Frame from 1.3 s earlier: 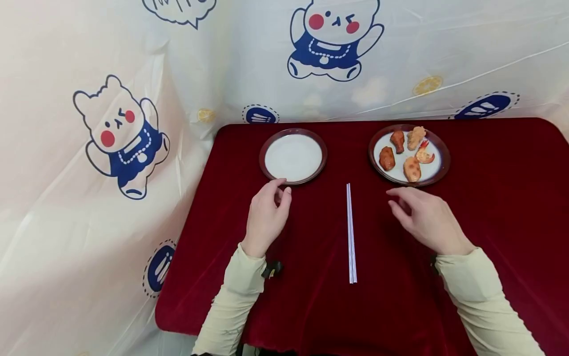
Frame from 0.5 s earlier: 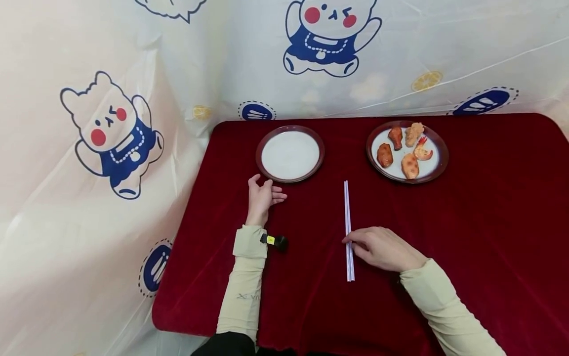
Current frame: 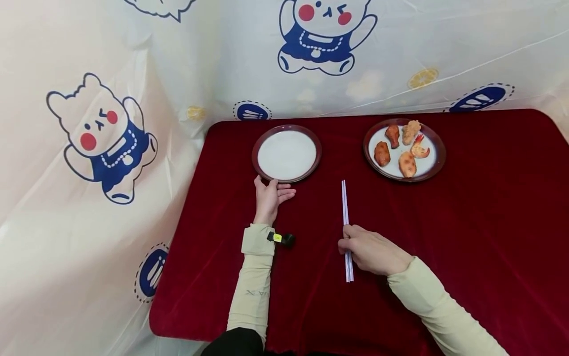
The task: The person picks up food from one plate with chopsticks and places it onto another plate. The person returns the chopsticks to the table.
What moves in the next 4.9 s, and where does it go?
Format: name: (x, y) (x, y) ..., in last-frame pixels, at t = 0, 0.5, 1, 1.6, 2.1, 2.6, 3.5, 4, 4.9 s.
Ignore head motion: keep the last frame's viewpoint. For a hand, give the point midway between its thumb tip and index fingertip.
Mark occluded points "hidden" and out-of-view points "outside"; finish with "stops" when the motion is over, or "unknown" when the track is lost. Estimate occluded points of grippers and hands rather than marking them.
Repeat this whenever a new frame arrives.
pair of lavender chopsticks: (347, 230) (348, 229) (350, 230) (346, 224) (371, 194) (379, 192) (393, 196) (391, 199) (411, 195)
right hand: (340, 253) (337, 250) (338, 253) (329, 245) (359, 199) (371, 189) (376, 195) (373, 199) (386, 191)

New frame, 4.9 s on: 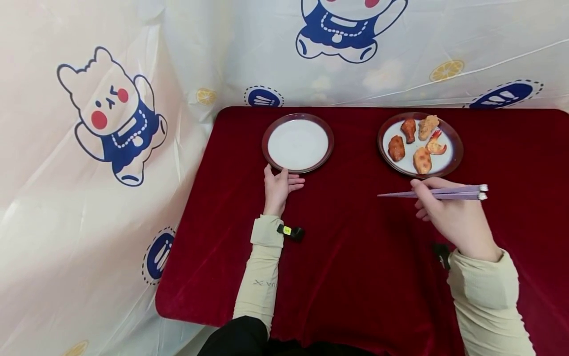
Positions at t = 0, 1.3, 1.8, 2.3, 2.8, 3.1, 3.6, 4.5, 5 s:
pair of lavender chopsticks: (432, 194) (484, 147) (476, 145) (474, 142) (472, 144) (475, 147) (487, 151) (470, 150) (414, 149)
shrimp with red tail: (436, 145) (436, 145) (436, 145) (437, 144) (437, 146) (439, 146) (442, 144) (423, 139) (372, 139)
right hand: (405, 188) (470, 135) (463, 134) (460, 135) (455, 137) (458, 140) (466, 142) (449, 137) (394, 141)

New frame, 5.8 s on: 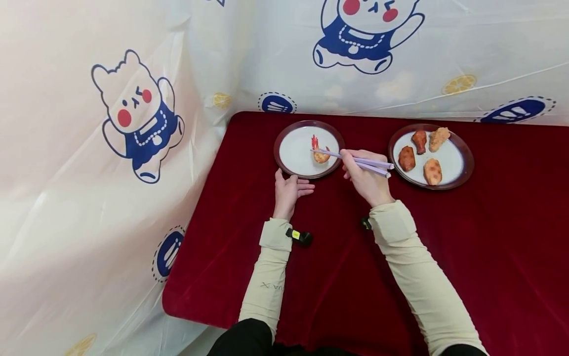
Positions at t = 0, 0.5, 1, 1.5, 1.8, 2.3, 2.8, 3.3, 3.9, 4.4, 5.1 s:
pair of lavender chopsticks: (353, 159) (333, 161) (318, 164) (310, 165) (310, 165) (310, 164) (318, 161) (350, 155) (433, 154) (463, 159) (460, 159)
shrimp with red tail: (320, 153) (305, 158) (295, 161) stops
right hand: (333, 154) (313, 157) (299, 162) (292, 161) (291, 161) (291, 160) (299, 157) (332, 149) (415, 145) (447, 148) (445, 148)

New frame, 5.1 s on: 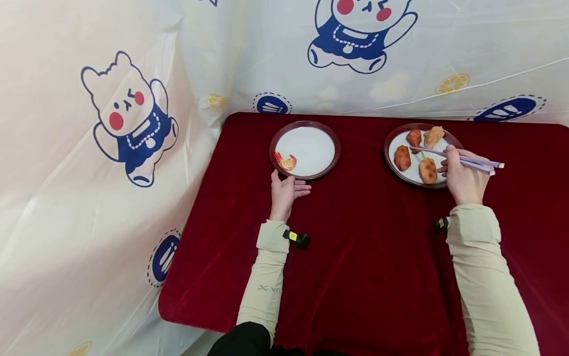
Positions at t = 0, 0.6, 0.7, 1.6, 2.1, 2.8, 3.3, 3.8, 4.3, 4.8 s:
pair of lavender chopsticks: (454, 157) (449, 155) (449, 154) (448, 159) (451, 159) (451, 160) (436, 158) (415, 159) (385, 155) (357, 155)
dark brown chicken drumstick: (414, 139) (414, 139) (414, 139) (414, 138) (417, 138) (415, 136) (399, 132) (375, 130) (345, 130) (318, 133)
right hand: (440, 147) (435, 146) (435, 146) (435, 151) (437, 154) (437, 154) (422, 149) (399, 148) (369, 147) (341, 149)

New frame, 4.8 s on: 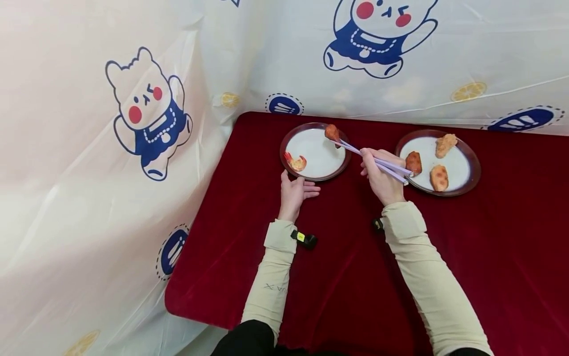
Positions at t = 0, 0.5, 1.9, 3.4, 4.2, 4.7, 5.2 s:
pair of lavender chopsticks: (371, 158) (349, 162) (324, 159) (330, 155) (345, 161) (369, 163) (422, 160)
dark brown chicken drumstick: (333, 134) (316, 144) (299, 143) stops
right hand: (354, 152) (334, 160) (309, 155) (313, 150) (330, 156) (355, 158) (409, 153)

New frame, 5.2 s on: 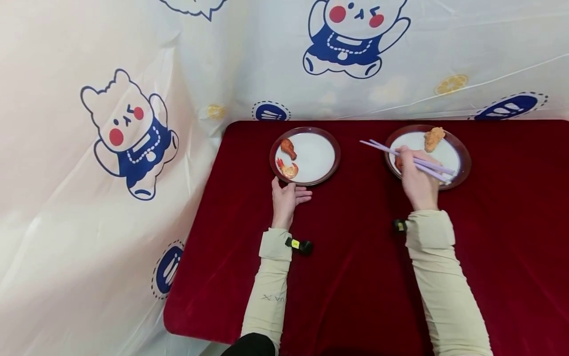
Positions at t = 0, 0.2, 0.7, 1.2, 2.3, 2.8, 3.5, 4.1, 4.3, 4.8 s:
pair of lavender chopsticks: (407, 157) (445, 160) (481, 161) (483, 159) (469, 158) (466, 159) (467, 159) (466, 158) (469, 157) (454, 155)
golden breaded chicken piece: (434, 138) (434, 138) (434, 138) (434, 138) (434, 138) (435, 138) (436, 135) (435, 133) (433, 129) (414, 126)
right hand: (393, 152) (428, 147) (465, 146) (467, 145) (457, 146) (452, 148) (452, 148) (452, 146) (453, 145) (438, 143)

